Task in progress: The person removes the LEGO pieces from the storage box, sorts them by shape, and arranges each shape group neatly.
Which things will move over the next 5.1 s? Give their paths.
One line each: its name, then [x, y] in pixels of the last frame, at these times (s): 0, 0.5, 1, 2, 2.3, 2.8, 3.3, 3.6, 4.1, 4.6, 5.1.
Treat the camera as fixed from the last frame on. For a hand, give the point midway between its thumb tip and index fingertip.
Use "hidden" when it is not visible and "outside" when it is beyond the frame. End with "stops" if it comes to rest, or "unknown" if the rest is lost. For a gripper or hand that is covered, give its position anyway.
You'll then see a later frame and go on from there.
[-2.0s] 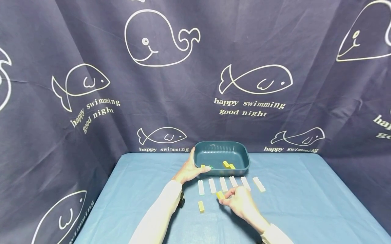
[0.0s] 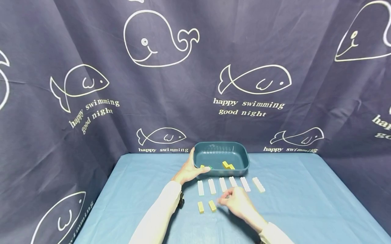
yellow LEGO brick: [225, 164] [225, 164] [225, 164] [223, 163] [222, 162] [222, 158] [221, 158] [221, 157] [223, 159] [224, 165] [226, 175]
right hand: [223, 203] [234, 173] [231, 164] [230, 166] [228, 165] [227, 162] [226, 162] [227, 161] [228, 163] [230, 170] [232, 179]

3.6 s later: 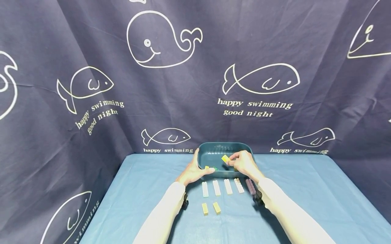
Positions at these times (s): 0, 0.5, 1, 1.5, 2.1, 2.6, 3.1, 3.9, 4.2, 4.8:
yellow LEGO brick: [225, 159] [227, 160] [229, 166] [231, 176] [232, 192] [231, 201] [230, 204] stops
right hand: [232, 163] [233, 165] [235, 171] [237, 181] [238, 199] [237, 210] [236, 213] [237, 214] [238, 201] [241, 164]

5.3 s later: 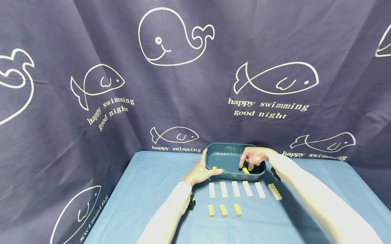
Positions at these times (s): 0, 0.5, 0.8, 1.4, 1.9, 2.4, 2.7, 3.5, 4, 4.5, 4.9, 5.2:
yellow LEGO brick: [246, 171] [244, 170] [240, 168] [235, 165] [234, 164] [239, 162] [242, 166] [249, 192] [248, 203] [251, 207] stops
right hand: [251, 171] [249, 173] [244, 171] [240, 168] [239, 167] [244, 165] [247, 170] [254, 197] [253, 209] [255, 214] [256, 216] [256, 218]

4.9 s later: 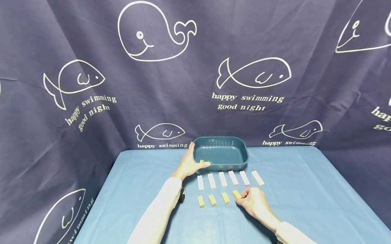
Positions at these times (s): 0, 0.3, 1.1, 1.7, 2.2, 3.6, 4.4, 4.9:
green LEGO brick: [209, 162] [209, 162] [209, 162] [209, 162] [210, 162] [212, 153] [218, 154] [223, 157]
right hand: [242, 202] [242, 204] [230, 158] [219, 164] [217, 165] [217, 155] [225, 156] [229, 160]

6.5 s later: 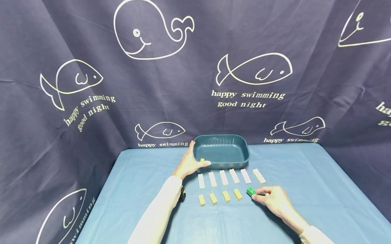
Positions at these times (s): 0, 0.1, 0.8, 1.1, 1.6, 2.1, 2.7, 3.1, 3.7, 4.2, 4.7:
right hand: [257, 197] [257, 197] [257, 198] [257, 198] [258, 195] [257, 171] [230, 159] [221, 157] [213, 162] [210, 163] [206, 163]

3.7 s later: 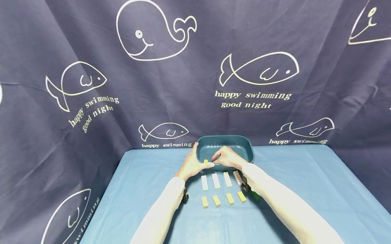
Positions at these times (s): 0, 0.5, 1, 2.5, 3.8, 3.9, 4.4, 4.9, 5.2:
yellow LEGO brick: [206, 161] [206, 161] [202, 161] [210, 151] [234, 154] [236, 155] [248, 161] [263, 175] [269, 183]
right hand: [217, 164] [213, 165] [209, 164] [215, 153] [240, 156] [243, 157] [255, 164] [269, 178] [274, 186]

